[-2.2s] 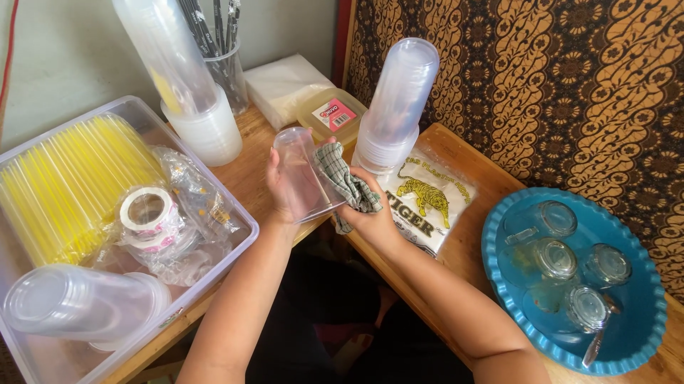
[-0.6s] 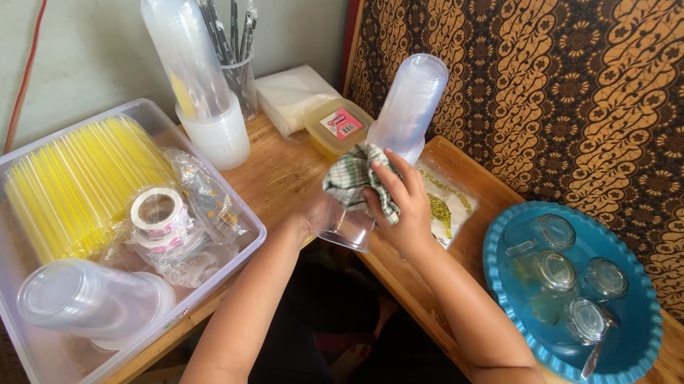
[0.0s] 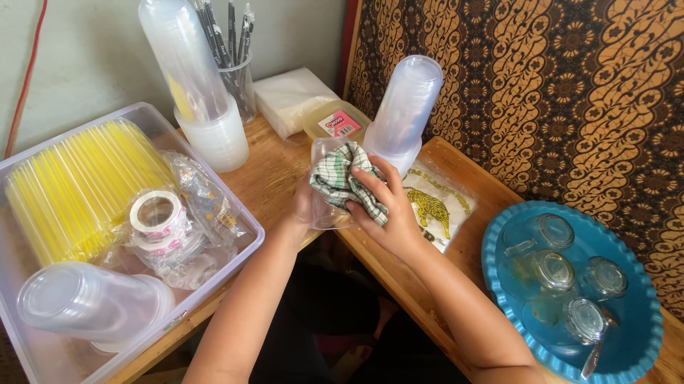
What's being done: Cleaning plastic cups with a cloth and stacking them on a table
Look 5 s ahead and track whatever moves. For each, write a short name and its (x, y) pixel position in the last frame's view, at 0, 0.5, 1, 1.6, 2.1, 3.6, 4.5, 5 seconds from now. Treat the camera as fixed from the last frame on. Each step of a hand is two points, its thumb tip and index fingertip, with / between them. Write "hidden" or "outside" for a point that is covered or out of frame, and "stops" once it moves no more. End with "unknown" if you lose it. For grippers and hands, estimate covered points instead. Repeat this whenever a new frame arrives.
green checkered cloth: (346, 179) (363, 175) (353, 179) (354, 176) (362, 175) (370, 173) (365, 187) (352, 193)
clear plastic cup: (333, 186) (337, 186) (336, 184) (338, 190) (340, 201) (344, 206) (355, 207) (348, 217)
left hand: (323, 164)/(358, 161) (307, 161)/(350, 149) (322, 153)/(354, 155) (322, 153)/(352, 151) (323, 173)/(344, 169) (340, 194)/(352, 176) (372, 227)/(371, 183) (372, 220)/(370, 176)
right hand: (348, 203)/(352, 167) (357, 195)/(374, 158) (350, 200)/(363, 170) (353, 197)/(367, 167) (358, 195)/(374, 165) (369, 194)/(380, 163) (380, 209)/(372, 175) (368, 219)/(359, 186)

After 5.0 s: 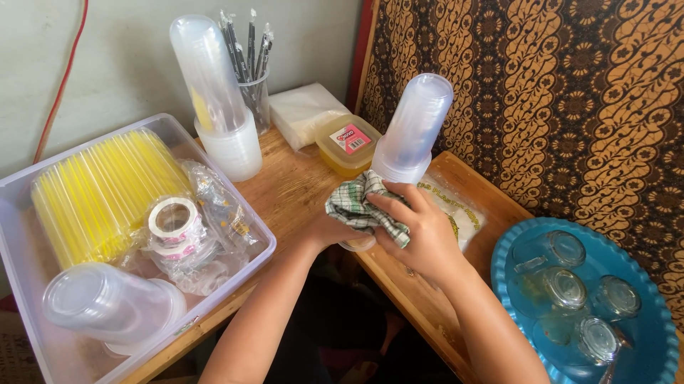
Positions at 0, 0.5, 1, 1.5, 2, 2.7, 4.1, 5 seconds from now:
green checkered cloth: (362, 205) (375, 194) (358, 208) (364, 202) (370, 198) (377, 190) (375, 193) (376, 197)
clear plastic cup: (357, 228) (363, 224) (359, 234) (361, 232) (362, 229) (361, 221) (341, 199) (354, 238)
left hand: (381, 232)/(380, 189) (381, 236)/(384, 200) (397, 226)/(375, 193) (377, 239)/(383, 201) (381, 235)/(380, 190) (383, 224)/(380, 190) (322, 168)/(328, 158) (352, 216)/(356, 209)
right hand: (378, 231)/(370, 198) (385, 212)/(384, 181) (373, 234)/(366, 199) (378, 226)/(373, 188) (377, 220)/(375, 183) (380, 208)/(387, 178) (373, 207)/(382, 179) (381, 216)/(389, 191)

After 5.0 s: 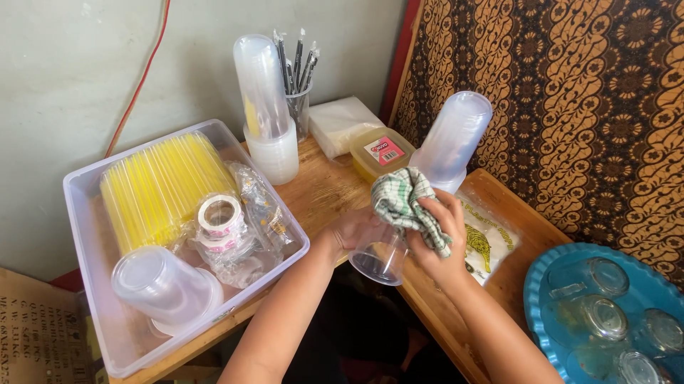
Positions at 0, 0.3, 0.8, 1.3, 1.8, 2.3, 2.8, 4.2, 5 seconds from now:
green checkered cloth: (407, 205) (407, 201) (391, 206) (391, 209) (390, 209) (387, 206) (377, 203) (374, 209) (355, 205)
clear plastic cup: (384, 243) (381, 240) (375, 215) (369, 205) (353, 189) (373, 185) (369, 174) (366, 178) (481, 74)
left hand: (383, 222)/(387, 216) (385, 203)/(408, 202) (365, 181)/(386, 189) (361, 177)/(388, 178) (325, 175)/(345, 170) (366, 187)/(376, 168) (372, 181)/(366, 165) (390, 200)/(345, 159) (499, 120)/(452, 54)
right hand: (411, 224)/(421, 199) (407, 221)/(420, 195) (395, 227)/(403, 200) (391, 226)/(402, 200) (395, 230)/(405, 206) (384, 227)/(387, 208) (369, 237)/(379, 195) (377, 245)/(370, 227) (383, 246)/(375, 228)

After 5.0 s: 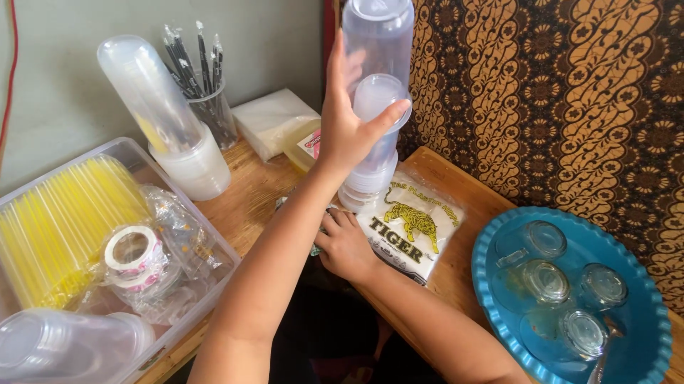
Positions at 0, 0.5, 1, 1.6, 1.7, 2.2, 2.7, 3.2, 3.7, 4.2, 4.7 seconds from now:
green checkered cloth: (289, 209) (295, 208) (295, 208) (290, 211) (308, 208) (294, 216) stops
clear plastic cup: (376, 53) (379, 100) (377, 113) stops
clear plastic cup: (59, 346) (59, 346) (59, 346) (59, 346) (59, 346) (59, 346) (65, 337) (63, 334) (59, 332) (26, 322) (164, 276)
left hand: (405, 102)/(339, 34) (397, 142)/(351, 87) (395, 158)/(346, 96) (359, 191)/(319, 141) (342, 218)/(309, 169) (125, 303)/(101, 308) (70, 350)/outside (66, 342)/outside (61, 343)/outside (36, 330)/outside (197, 323)/(113, 295)
right hand: (325, 247)/(313, 231) (324, 247)/(314, 232) (325, 245)/(319, 236) (321, 240)/(317, 232) (313, 240)/(308, 227) (318, 249)/(294, 230) (321, 247)/(294, 231) (321, 248)/(295, 231) (322, 247)/(295, 231) (322, 249)/(296, 231) (318, 245)/(297, 231)

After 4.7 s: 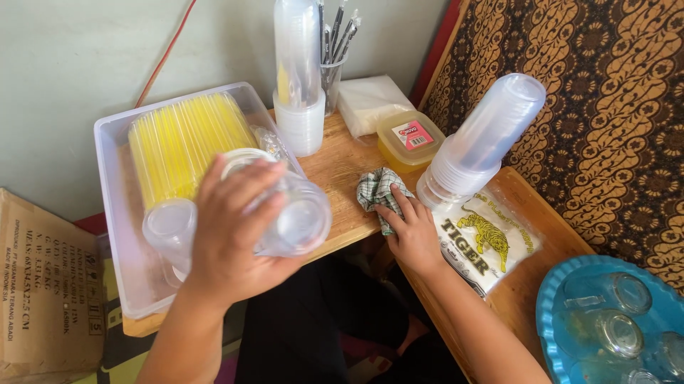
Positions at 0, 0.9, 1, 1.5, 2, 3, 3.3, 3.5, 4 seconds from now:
green checkered cloth: (379, 192) (398, 190) (400, 200) (413, 197) (411, 188) (398, 185) stops
clear plastic cup: (276, 205) (394, 181) (387, 173) (366, 166) (364, 166) (399, 192) (402, 190) stops
left hand: (317, 247)/(284, 198) (372, 146)/(378, 142) (357, 141)/(369, 138) (329, 151)/(350, 147) (333, 145)/(345, 143) (389, 159)/(415, 176) (407, 159)/(418, 169) (416, 162)/(419, 160) (402, 173)/(425, 175)
right hand: (391, 225)/(378, 206) (383, 212)/(387, 183) (389, 219)/(392, 198) (415, 215)/(421, 197) (412, 215)/(420, 198) (381, 227)/(389, 185) (376, 226)/(391, 182) (383, 229)/(408, 180) (421, 222)/(418, 177)

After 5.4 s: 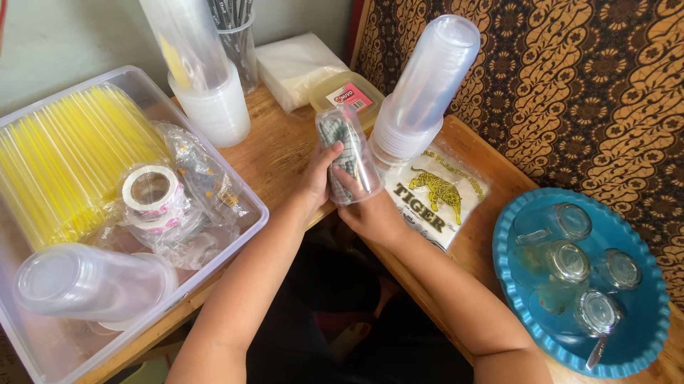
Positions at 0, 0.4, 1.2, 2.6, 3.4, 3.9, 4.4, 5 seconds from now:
green checkered cloth: (341, 155) (344, 155) (339, 167) (336, 163) (339, 168) (335, 166) (334, 167) (344, 162)
left hand: (348, 137)/(340, 125) (350, 135)/(350, 124) (325, 130)/(322, 108) (322, 132)/(324, 111) (314, 126)/(324, 111) (319, 130)/(327, 113) (318, 131)/(325, 116) (314, 127)/(321, 104)
right hand: (336, 203)/(328, 159) (332, 210)/(329, 168) (328, 210)/(339, 160) (317, 222)/(326, 170) (336, 209)/(342, 147) (322, 223)/(332, 161) (332, 217)/(324, 174) (331, 206)/(335, 159)

